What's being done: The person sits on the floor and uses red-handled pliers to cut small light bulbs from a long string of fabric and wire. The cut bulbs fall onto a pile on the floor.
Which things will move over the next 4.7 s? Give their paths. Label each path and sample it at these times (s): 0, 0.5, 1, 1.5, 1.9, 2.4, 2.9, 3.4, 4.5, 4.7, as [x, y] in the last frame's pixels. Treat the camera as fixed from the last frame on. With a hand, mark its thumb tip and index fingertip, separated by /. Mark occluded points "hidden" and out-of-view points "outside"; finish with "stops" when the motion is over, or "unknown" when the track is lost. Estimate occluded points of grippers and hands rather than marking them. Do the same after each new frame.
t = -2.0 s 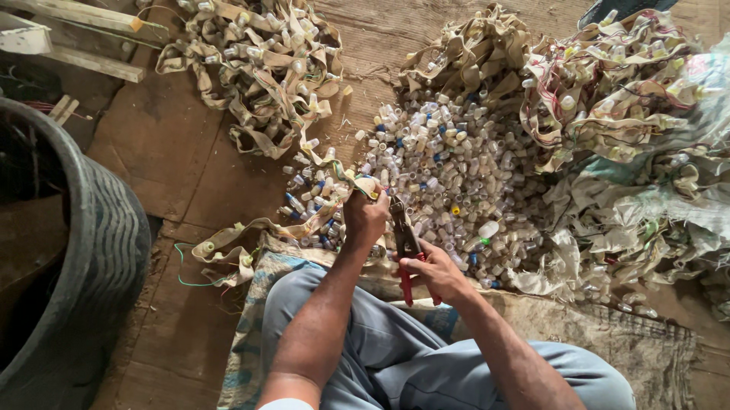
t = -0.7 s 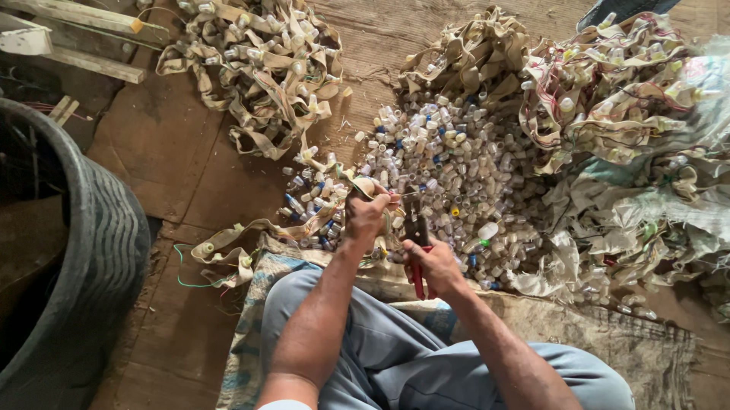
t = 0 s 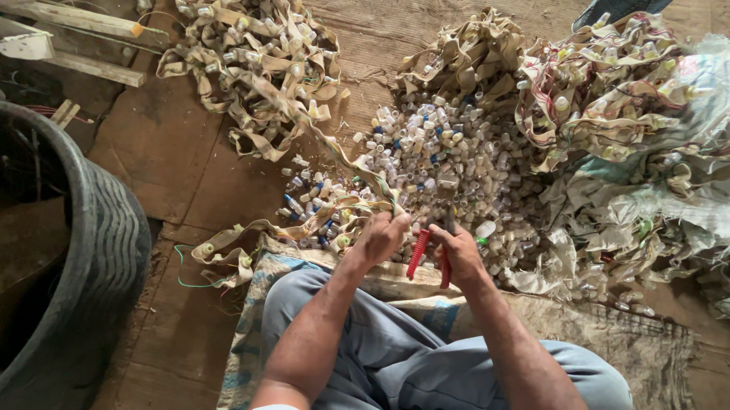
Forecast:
red-handled pliers: [438, 237] [444, 216] [451, 224] [451, 228] [446, 229] [438, 231] [425, 238] [409, 240] [431, 230] [432, 229]
beige fabric and wire string of small bulbs: [386, 196] [398, 218] [397, 208] [397, 204] [392, 201] [362, 185] [358, 186] [359, 187] [366, 190] [374, 195]
left hand: [404, 216]/[405, 227] [426, 260]/[418, 266] [418, 221]/[416, 218] [424, 221]/[414, 210] [417, 216]/[407, 210] [387, 197]/[376, 193] [380, 193]/[368, 188] [383, 196]/[370, 190] [380, 201]/[384, 199] [382, 210]/[389, 204]
right hand: [435, 227]/[426, 225] [426, 224]/[430, 209] [432, 218]/[446, 215] [437, 214]/[436, 236] [437, 209]/[438, 212] [425, 233]/[425, 240] [418, 246]/[420, 254] [419, 265]/[410, 230] [420, 235]/[426, 246] [424, 239]/[423, 238]

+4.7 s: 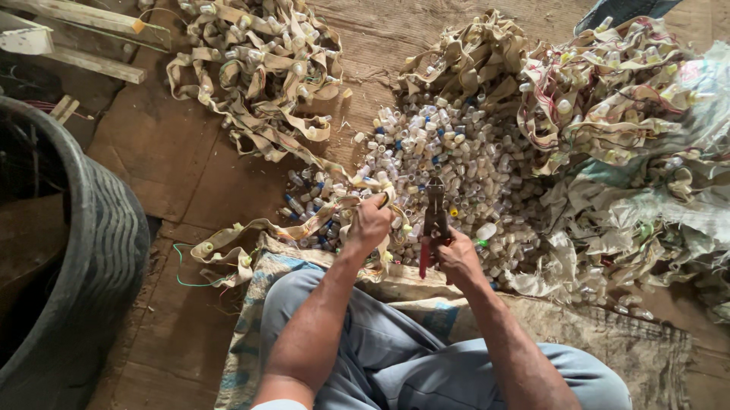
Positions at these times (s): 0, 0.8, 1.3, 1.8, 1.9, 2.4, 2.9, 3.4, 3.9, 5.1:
red-handled pliers: [435, 229] [455, 214] [444, 231] [437, 252] [437, 252] [437, 252] [437, 252] [437, 252] [437, 252] [432, 230]
beige fabric and wire string of small bulbs: [376, 194] [405, 211] [401, 201] [414, 210] [415, 210] [412, 217] [409, 215] [407, 213] [403, 216] [359, 189]
left hand: [385, 208]/[392, 203] [425, 251]/[417, 247] [415, 210]/[417, 218] [424, 228]/[416, 228] [425, 230]/[421, 226] [422, 231]/[416, 232] [421, 230]/[417, 234] [421, 227]/[423, 229] [420, 225]/[422, 225] [384, 192]/[388, 192]
right hand: [427, 238]/[425, 238] [434, 221]/[447, 212] [431, 229]/[438, 226] [443, 212]/[437, 227] [438, 216]/[434, 225] [433, 236]/[431, 220] [462, 221]/[475, 197] [435, 220]/[430, 222] [434, 222]/[428, 221] [433, 254]/[430, 254]

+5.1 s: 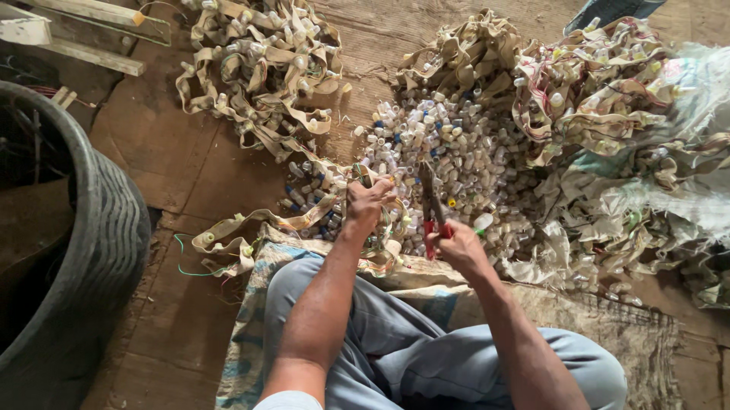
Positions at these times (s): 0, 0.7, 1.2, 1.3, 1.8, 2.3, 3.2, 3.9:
red-handled pliers: [432, 214] [416, 226] [419, 227] [424, 223] [427, 234] [436, 243] stops
beige fabric and wire string of small bulbs: [360, 177] [364, 178] [362, 176] [365, 175] [391, 184] [416, 202] [407, 194] [406, 193]
left hand: [385, 179]/[389, 180] [387, 183]/[387, 187] [386, 183]/[388, 186] [386, 186]/[389, 186] [406, 213]/[412, 214] [431, 252]/[430, 244] [420, 197]/[418, 217] [419, 196]/[419, 212]
right hand: [433, 239]/[430, 239] [418, 250]/[424, 245] [412, 231]/[413, 251] [417, 233]/[418, 245] [430, 240]/[434, 247] [440, 204]/[434, 201] [434, 213]/[440, 199] [431, 212]/[433, 203]

